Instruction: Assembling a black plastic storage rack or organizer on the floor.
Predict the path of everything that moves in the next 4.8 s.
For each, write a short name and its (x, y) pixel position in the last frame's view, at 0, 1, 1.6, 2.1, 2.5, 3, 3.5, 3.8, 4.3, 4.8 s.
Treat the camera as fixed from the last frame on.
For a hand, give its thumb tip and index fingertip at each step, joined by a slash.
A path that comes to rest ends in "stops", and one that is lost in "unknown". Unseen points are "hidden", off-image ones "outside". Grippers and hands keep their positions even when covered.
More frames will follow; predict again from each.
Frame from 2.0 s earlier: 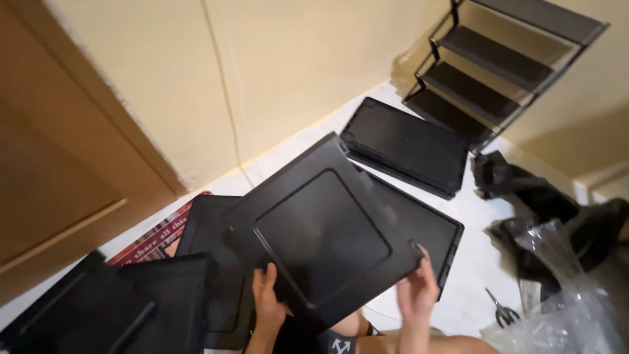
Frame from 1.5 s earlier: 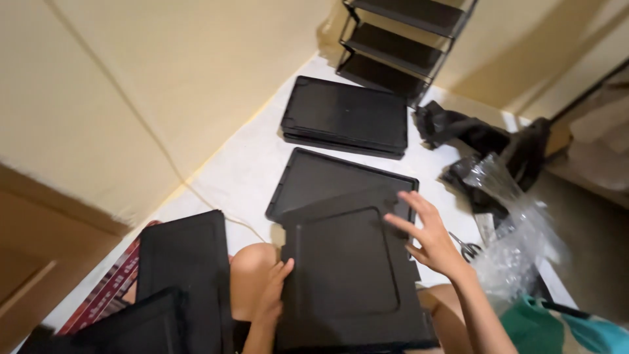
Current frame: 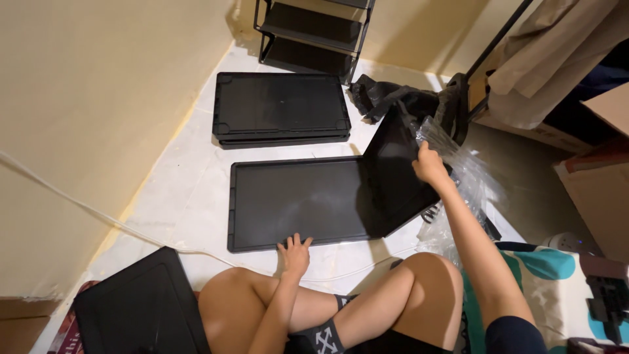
black square side panel with tabs: (395, 172) (388, 171) (379, 179) (386, 164) (386, 168) stops
left hand: (307, 249)/(311, 236) (308, 249)/(313, 235) (396, 126)/(392, 113) (414, 124)/(407, 128) (409, 121)/(402, 126) stops
right hand: (415, 162)/(424, 145) (398, 165)/(404, 149) (395, 163)/(397, 152) (400, 164)/(405, 151) (399, 165)/(402, 150) (398, 164)/(401, 153) (397, 164)/(400, 151) (396, 165)/(400, 149) (395, 164)/(401, 146) (391, 169)/(405, 158)

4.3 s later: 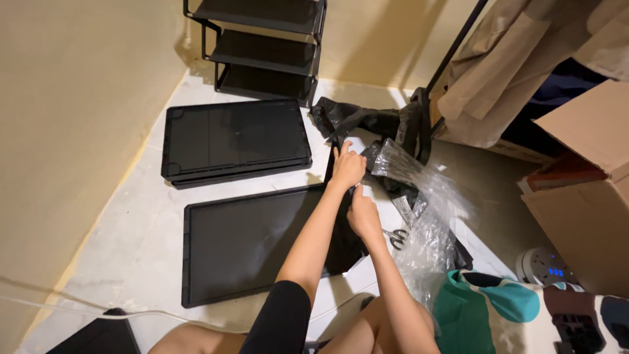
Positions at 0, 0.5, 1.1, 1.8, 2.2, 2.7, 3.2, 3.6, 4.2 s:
black square side panel with tabs: (343, 214) (346, 215) (346, 214) (339, 230) (291, 331) stops
left hand: (365, 159)/(360, 163) (364, 157)/(359, 162) (366, 156)/(361, 161) (330, 179)/(331, 172) outside outside outside outside outside
right hand: (356, 206)/(361, 187) (352, 214)/(365, 201) (362, 221)/(364, 206) (353, 223)/(368, 209) (201, 318)/(197, 293) outside outside outside outside

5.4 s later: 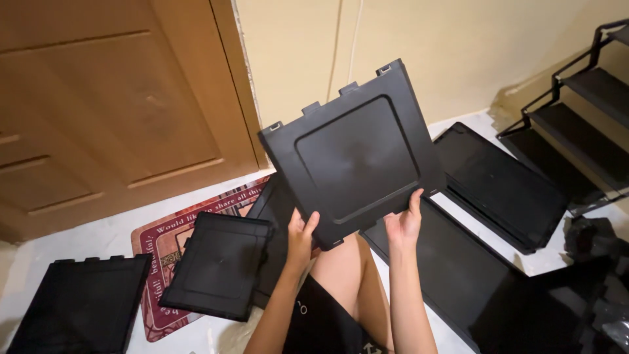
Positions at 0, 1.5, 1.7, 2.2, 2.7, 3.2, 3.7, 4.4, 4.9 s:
black square side panel with tabs: (354, 157) (438, 173) (468, 182) (447, 193) (439, 199) (436, 197) (431, 194) (431, 188) (432, 188)
left hand: (318, 214)/(315, 198) (365, 175)/(371, 157) (394, 167)/(398, 152) (390, 213)/(379, 212) (387, 204)/(384, 231) (388, 208)/(386, 231) (389, 210)/(387, 232) (392, 214)/(389, 234) (415, 186)/(426, 193)
right hand: (422, 190)/(409, 179) (496, 186)/(532, 150) (512, 221)/(522, 207) (467, 199)/(483, 200) (457, 206)/(469, 209) (452, 201)/(457, 204) (438, 193)/(450, 196) (428, 192)/(444, 194) (425, 191)/(442, 194)

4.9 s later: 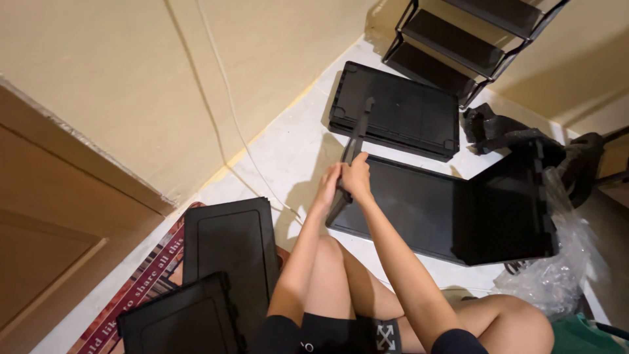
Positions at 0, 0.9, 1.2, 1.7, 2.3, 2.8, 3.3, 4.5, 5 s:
black square side panel with tabs: (351, 162) (349, 151) (340, 150) stops
left hand: (334, 164)/(346, 163) (349, 172)/(337, 175) (326, 187)/(325, 174) (336, 180)/(328, 171) (345, 172)/(330, 169) (331, 180)/(326, 172) (340, 176)/(325, 169) (330, 186)/(326, 175) (329, 184)/(326, 174)
right hand: (345, 163)/(361, 158) (350, 102)/(363, 98) (338, 97)/(347, 100) (343, 98)/(347, 102) (339, 98)/(342, 100) (337, 99)/(342, 101) (335, 97)/(338, 99) (339, 84)/(353, 96) (330, 115)/(344, 125)

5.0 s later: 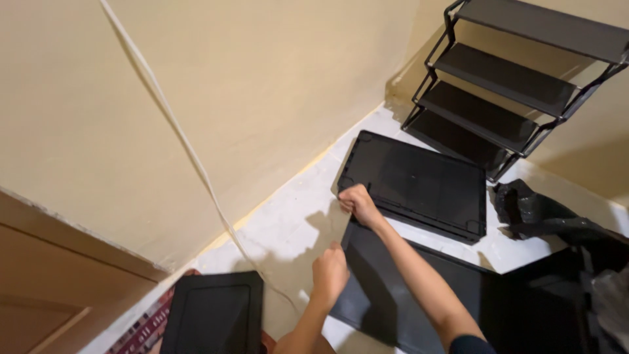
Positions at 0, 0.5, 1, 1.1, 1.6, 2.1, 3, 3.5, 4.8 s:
black square side panel with tabs: (545, 305) (545, 305) (545, 305) (545, 305) (545, 305) (545, 305) (526, 327) (530, 332) (530, 332)
black square side panel with tabs: (352, 226) (349, 236) (343, 241) (344, 241) (347, 232) (345, 246) (354, 267) (360, 257) (371, 265)
left hand: (339, 265)/(336, 254) (353, 274)/(338, 259) (337, 272)/(331, 254) (337, 270)/(331, 251) (338, 272)/(331, 259) (338, 268)/(332, 264) (330, 258)/(328, 252) (327, 259)/(324, 251) (330, 264)/(325, 255)
right hand: (342, 194)/(357, 204) (346, 192)/(355, 204) (339, 206)/(353, 218) (339, 211)/(348, 222) (319, 245)/(335, 256) (330, 258)/(337, 273) (552, 353)/(569, 352) outside (625, 234)/outside

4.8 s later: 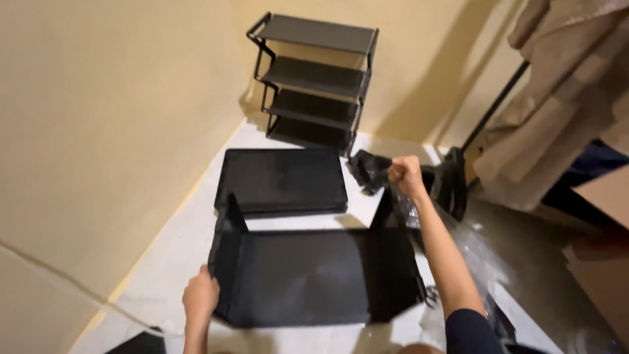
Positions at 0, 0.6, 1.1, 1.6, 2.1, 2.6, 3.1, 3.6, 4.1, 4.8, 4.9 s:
black square side panel with tabs: (226, 256) (227, 250) (219, 257) (203, 264) stops
long black rectangular panel: (138, 345) (138, 345) (138, 345) (138, 345) outside outside outside outside (198, 277) (288, 228) (335, 240)
left hand: (212, 275)/(206, 270) (212, 277)/(202, 268) (214, 273)/(206, 270) outside outside outside outside outside outside outside outside
right hand: (396, 159)/(406, 171) (380, 173)/(392, 181) (402, 216)/(404, 218) (314, 244)/(314, 242) (244, 337)/(248, 332) (254, 336)/(258, 339) outside outside/(167, 333) (247, 317)/(243, 289) (268, 246)/(256, 258) (270, 239)/(262, 244)

